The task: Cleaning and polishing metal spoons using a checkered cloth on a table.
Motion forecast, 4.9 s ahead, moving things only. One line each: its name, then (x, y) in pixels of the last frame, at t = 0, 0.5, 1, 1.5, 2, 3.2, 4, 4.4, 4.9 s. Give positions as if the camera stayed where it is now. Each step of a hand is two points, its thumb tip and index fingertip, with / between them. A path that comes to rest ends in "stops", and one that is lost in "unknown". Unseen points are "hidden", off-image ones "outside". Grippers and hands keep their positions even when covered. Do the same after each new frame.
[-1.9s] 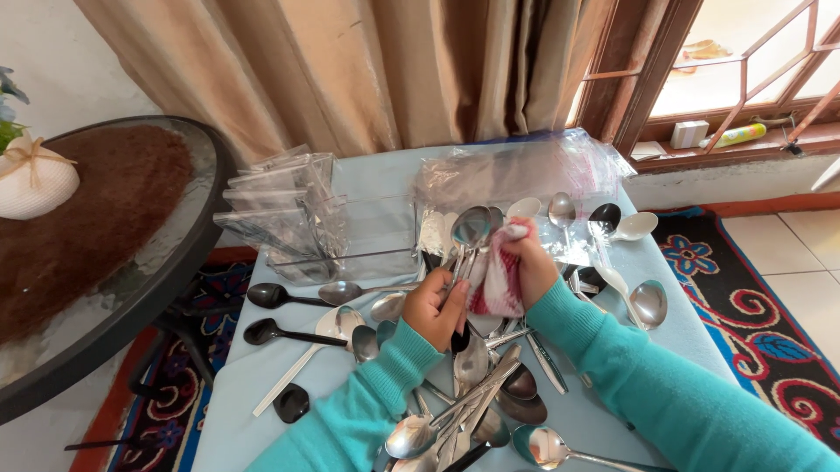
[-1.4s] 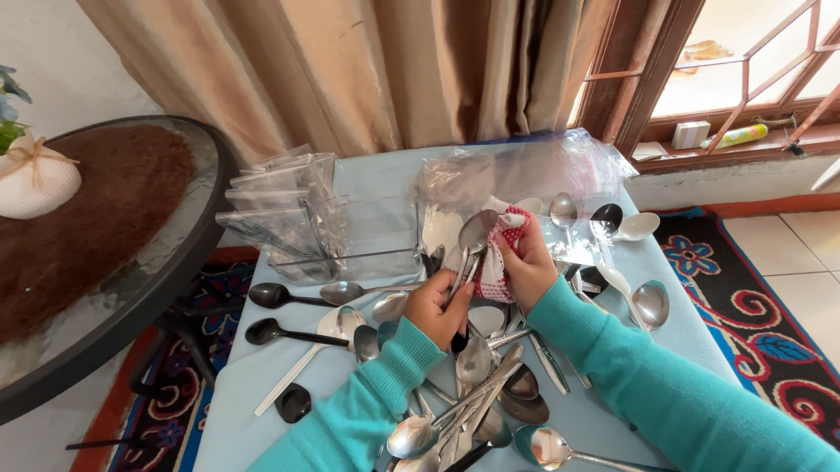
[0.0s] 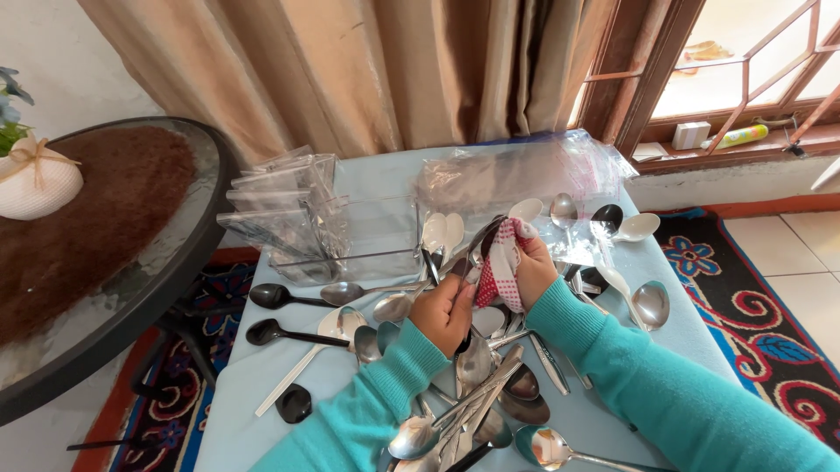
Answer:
right hand: (503, 236)/(492, 239) (488, 252)/(492, 234) (486, 246)/(488, 232) (505, 230)/(492, 233) (480, 250)/(489, 227) (504, 236)/(493, 233) (506, 236)/(491, 233) (480, 249)/(485, 230) (505, 241)/(490, 237)

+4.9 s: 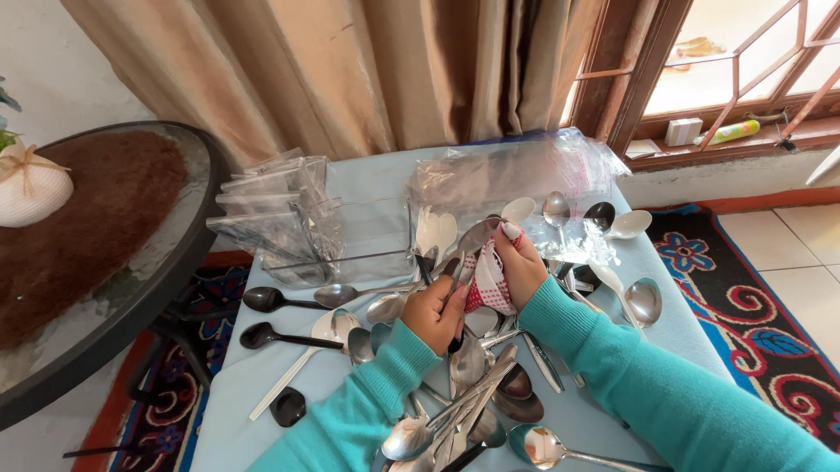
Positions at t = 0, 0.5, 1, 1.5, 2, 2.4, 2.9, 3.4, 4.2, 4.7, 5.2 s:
right hand: (499, 240)/(484, 236) (473, 247)/(481, 228) (510, 226)/(486, 231) (476, 248)/(477, 231) (467, 251)/(476, 230) (495, 230)/(477, 234) (483, 238)/(477, 235) (504, 231)/(486, 235) (471, 247)/(475, 230) (485, 238)/(475, 245) (475, 256)/(481, 247)

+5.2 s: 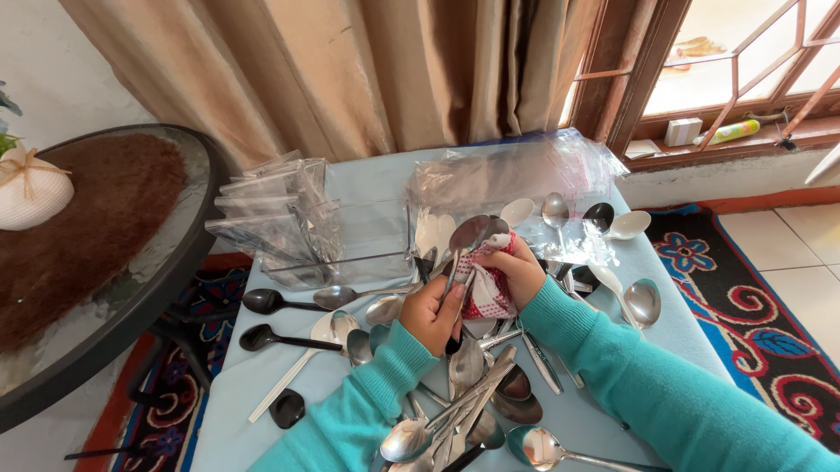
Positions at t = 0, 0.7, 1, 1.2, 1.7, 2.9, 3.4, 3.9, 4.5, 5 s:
red and white checkered cloth: (488, 277) (482, 275) (484, 273) (488, 271) (483, 273) (492, 256) (484, 269) (486, 268) (508, 248) (506, 249)
left hand: (458, 287)/(464, 309) (457, 285)/(461, 310) (457, 287)/(464, 306) (460, 287)/(466, 301) (456, 287)/(465, 299) (458, 289)/(462, 298) (461, 293)/(463, 302) (461, 294)/(463, 299) (461, 292)/(466, 276) (460, 299)/(466, 278)
right hand: (474, 259)/(481, 249) (471, 251)/(474, 228) (482, 240)/(478, 231) (499, 231)/(484, 228) (471, 247)/(471, 233) (484, 240)/(487, 220) (471, 253)/(474, 218) (482, 253)/(484, 230) (516, 217)/(517, 207) (507, 226)/(506, 214)

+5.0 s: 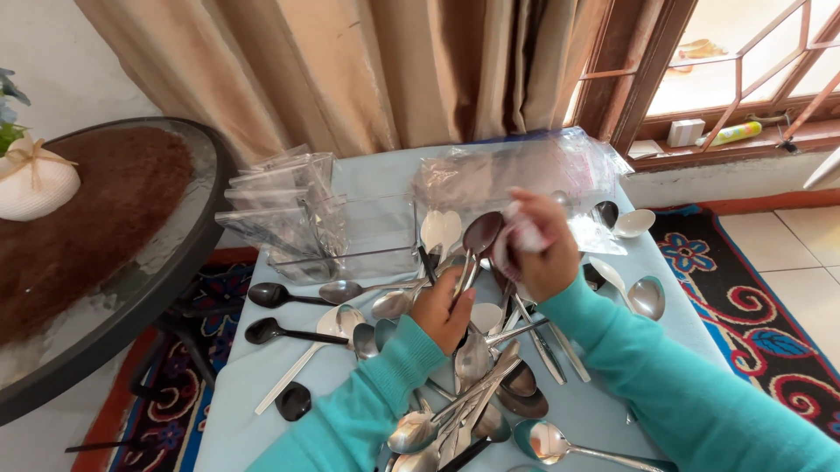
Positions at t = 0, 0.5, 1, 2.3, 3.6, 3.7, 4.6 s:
red and white checkered cloth: (520, 244) (492, 247) (473, 273) (474, 271) (477, 270) (479, 279) (479, 279)
bunch of metal spoons: (472, 257) (471, 266) (469, 262) (473, 262) (432, 265) (466, 259) (428, 262)
small clear plastic bag: (588, 233) (588, 233) (588, 233) (588, 233) (588, 233) (588, 233) (551, 178)
left hand: (468, 294)/(474, 274) (476, 298)/(477, 273) (471, 295)/(473, 268) (471, 299)/(477, 279) (443, 288)/(470, 282) (466, 285)/(471, 308) (431, 284)/(448, 288)
right hand: (518, 222)/(517, 210) (509, 240)/(482, 234) (479, 271)/(465, 257) (489, 265)/(475, 260) (511, 243)/(493, 218) (534, 231)/(515, 203) (566, 185)/(546, 194)

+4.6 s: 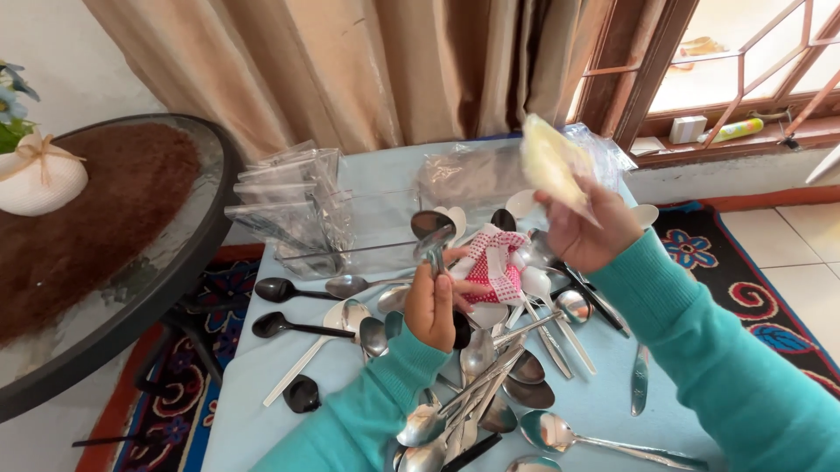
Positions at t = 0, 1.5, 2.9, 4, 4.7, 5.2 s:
bunch of metal spoons: (436, 254) (458, 243) (512, 244) (511, 250) (514, 244) (488, 281)
small clear plastic bag: (558, 170) (487, 255) (446, 244) (460, 236) (465, 221) (482, 225)
left hand: (438, 276)/(455, 280) (462, 264)/(476, 266) (448, 272)/(426, 238) (456, 264)/(447, 261) (460, 274)/(421, 236) (481, 295)/(462, 235)
right hand: (571, 178)/(552, 187) (489, 244)/(501, 216) (520, 220)/(484, 230) (511, 225)/(492, 245) (514, 224)/(494, 241) (486, 272)/(463, 287)

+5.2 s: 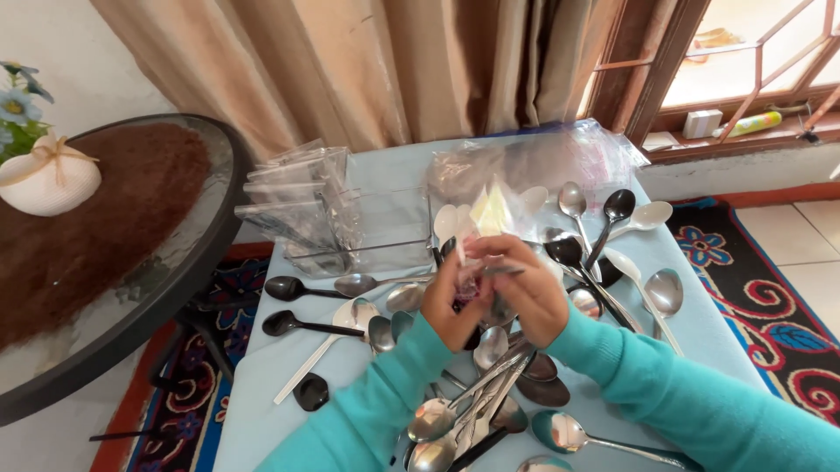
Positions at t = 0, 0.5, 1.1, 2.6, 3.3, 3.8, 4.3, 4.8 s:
bunch of metal spoons: (496, 279) (533, 250) (502, 294) (482, 281) (486, 256) (480, 241) (473, 239) (469, 246)
small clear plastic bag: (490, 223) (487, 224) (465, 228) (469, 215) (451, 226) (453, 221) (437, 249) (427, 250)
left hand: (489, 294)/(470, 233) (435, 248)/(458, 229) (430, 246)/(446, 223) (435, 256)/(416, 238) (466, 267)/(448, 240) (451, 257)/(441, 236) (425, 248)/(435, 245) (442, 255)/(446, 255)
right hand: (494, 270)/(471, 285) (536, 227)/(508, 251) (483, 273)/(491, 306) (480, 297)/(460, 288) (499, 275)/(489, 243) (501, 272)/(511, 239) (496, 261)/(516, 222) (537, 223)/(553, 207)

